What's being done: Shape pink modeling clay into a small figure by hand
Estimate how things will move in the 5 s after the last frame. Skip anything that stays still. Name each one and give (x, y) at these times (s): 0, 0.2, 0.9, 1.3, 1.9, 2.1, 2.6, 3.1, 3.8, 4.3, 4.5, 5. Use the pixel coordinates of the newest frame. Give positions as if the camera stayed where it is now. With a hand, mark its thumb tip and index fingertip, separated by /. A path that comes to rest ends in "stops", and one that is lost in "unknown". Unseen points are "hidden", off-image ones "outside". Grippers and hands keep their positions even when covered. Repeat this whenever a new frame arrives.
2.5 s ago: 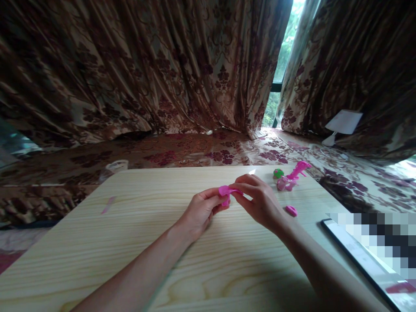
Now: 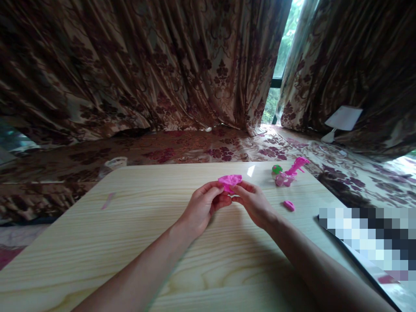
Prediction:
pink clay disc with stem: (229, 182) (230, 182) (231, 181) (232, 182) (228, 184) (228, 183) (223, 182) (226, 185) (229, 196) (236, 199) (236, 199) (233, 199)
left hand: (225, 187)/(226, 186) (224, 186)/(225, 186) (227, 189)/(226, 188) (226, 188)/(223, 185) (225, 188)/(228, 195) (222, 187)/(227, 193) (222, 188)/(224, 190) (223, 192)/(223, 191) (222, 197)/(231, 192) (232, 207)/(239, 198) (233, 208)/(239, 198) (219, 194)/(224, 190)
right hand: (232, 185)/(226, 185) (231, 187)/(226, 187) (231, 187)/(224, 181) (232, 187)/(226, 185) (231, 190)/(225, 187) (231, 190)/(224, 187) (231, 187)/(226, 193) (230, 191)/(228, 193) (235, 197)/(233, 202) (280, 188)/(275, 186) (295, 189)/(290, 187) (288, 204)/(291, 207)

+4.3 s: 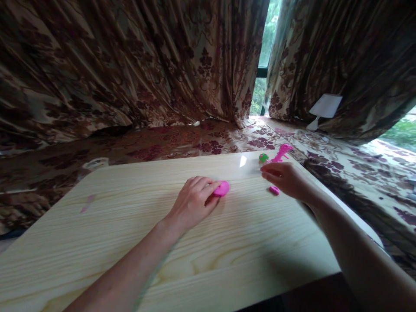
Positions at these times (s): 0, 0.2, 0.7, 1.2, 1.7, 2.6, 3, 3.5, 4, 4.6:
small pink clay loop: (274, 190) (274, 190) (273, 191) (218, 177) (216, 184) (217, 184) (218, 184) (218, 184) (219, 185) (221, 186)
left hand: (217, 197)/(224, 187) (219, 198)/(224, 187) (203, 186)/(208, 181) (205, 188)/(211, 184) (210, 193)/(216, 189) (217, 184)/(214, 177) (220, 182)/(218, 180) (221, 183)/(219, 181) (210, 182)/(209, 178) (217, 195)/(211, 163)
right hand: (263, 174)/(259, 173) (277, 174)/(273, 174) (272, 189)/(275, 192) (221, 176)/(218, 175) (221, 183)/(216, 182) (227, 187)/(220, 183) (224, 188)/(220, 188) (224, 190)/(219, 188) (237, 183)/(230, 179) (255, 212)/(245, 185)

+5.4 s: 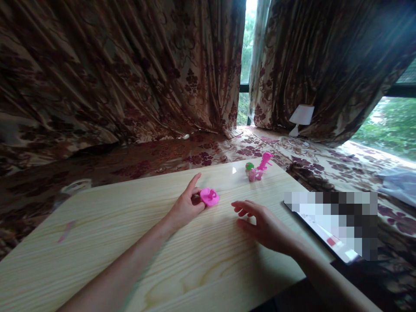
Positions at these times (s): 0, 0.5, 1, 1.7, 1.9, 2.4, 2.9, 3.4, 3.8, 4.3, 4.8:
pink clay disc with stem: (209, 198) (207, 198) (205, 176) (196, 167) (192, 168) (187, 166) (186, 166) (183, 165) (187, 162) (187, 162) (200, 158)
small pink clay loop: (211, 194) (210, 195) (203, 167) (198, 157) (196, 157) (190, 154) (189, 155) (187, 155) (190, 151) (190, 150) (204, 148)
left hand: (209, 201)/(200, 174) (209, 202)/(200, 175) (201, 178)/(194, 163) (198, 170)/(187, 153) (202, 174)/(185, 150) (196, 170)/(178, 149) (196, 171)/(175, 148) (192, 169)/(172, 146) (195, 171)/(178, 149) (193, 173)/(176, 146) (190, 170)/(173, 148)
right hand: (242, 223)/(232, 207) (234, 217)/(225, 203) (220, 184)/(216, 170) (207, 171)/(199, 167) (206, 171)/(196, 167) (199, 171)/(190, 167) (200, 169)/(191, 167) (196, 171)/(188, 169) (202, 166)/(193, 161) (196, 172)/(195, 172) (202, 165)/(199, 164)

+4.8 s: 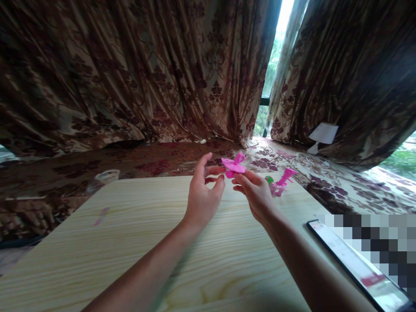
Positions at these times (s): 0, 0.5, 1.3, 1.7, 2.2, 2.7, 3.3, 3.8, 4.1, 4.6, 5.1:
pink clay disc with stem: (233, 167) (221, 170) (223, 170) (220, 168) (222, 169) (219, 169) (224, 176) (232, 179) (231, 179) stops
small pink clay loop: (239, 158) (223, 161) (224, 159) (220, 157) (223, 159) (219, 160) (225, 166) (235, 170) (235, 171) (235, 172) (237, 169)
left hand: (225, 177)/(213, 154) (228, 175)/(210, 153) (228, 172)/(220, 159) (225, 171)/(220, 155) (228, 173)/(216, 153) (226, 172)/(214, 154) (230, 178)/(223, 163) (233, 184)/(232, 169) (234, 184)/(228, 169) (232, 182)/(227, 170) (229, 181)/(230, 174)
right hand: (236, 174)/(231, 173) (230, 175)/(225, 175) (234, 184)/(230, 180) (234, 185)/(232, 174) (236, 184)/(234, 178) (235, 185)/(234, 176) (234, 185)/(232, 181) (239, 184)/(240, 174) (240, 182)/(242, 167) (233, 173)/(230, 174) (237, 172)/(233, 171)

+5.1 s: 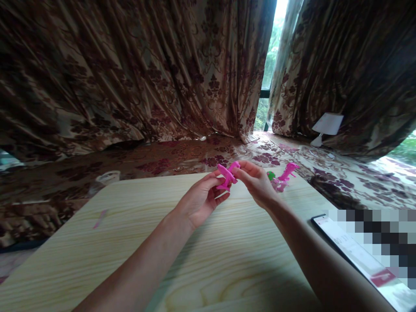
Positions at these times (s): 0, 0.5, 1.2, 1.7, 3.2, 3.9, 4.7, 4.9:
pink clay disc with stem: (226, 175) (224, 174) (219, 170) (218, 171) (216, 171) (218, 174) (213, 164) (211, 164)
small pink clay loop: (234, 166) (231, 166) (224, 161) (221, 160) (218, 160) (224, 169) (213, 154) (211, 154)
left hand: (225, 179)/(227, 172) (229, 180)/(217, 163) (220, 173)/(224, 171) (220, 173)/(223, 172) (217, 174)/(220, 171) (219, 176)/(220, 170) (215, 173)/(214, 166) (215, 173)/(214, 164)
right hand: (234, 169)/(230, 168) (229, 171)/(227, 177) (222, 160)/(228, 173) (221, 162)/(223, 175) (219, 168)/(214, 168) (224, 169)/(223, 159) (220, 171)/(216, 170) (220, 171)/(216, 167)

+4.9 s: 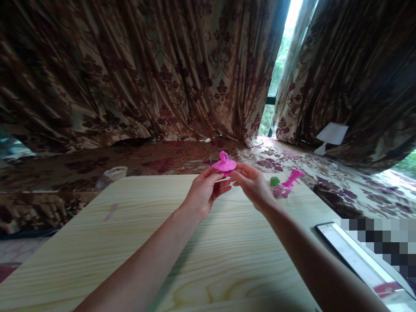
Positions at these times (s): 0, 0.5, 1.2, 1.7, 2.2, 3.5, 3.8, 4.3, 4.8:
pink clay disc with stem: (224, 166) (224, 165) (226, 168) (229, 172) (231, 173) (227, 170) (227, 174) (228, 169) (230, 170)
small pink clay loop: (224, 156) (224, 156) (224, 159) (228, 163) (232, 164) (228, 162) (231, 167) (226, 161) (231, 161)
left hand: (227, 174)/(226, 166) (225, 172)/(226, 170) (229, 176)/(229, 171) (231, 180)/(230, 175) (228, 179)/(230, 178) (224, 173)/(226, 174) stops
right hand: (232, 173)/(228, 169) (230, 176)/(229, 174) (234, 174)/(230, 183) (235, 176)/(232, 182) (234, 177)/(232, 183) (242, 172)/(238, 162) (239, 169)/(235, 167) (235, 179)/(231, 176) (233, 175)/(231, 175)

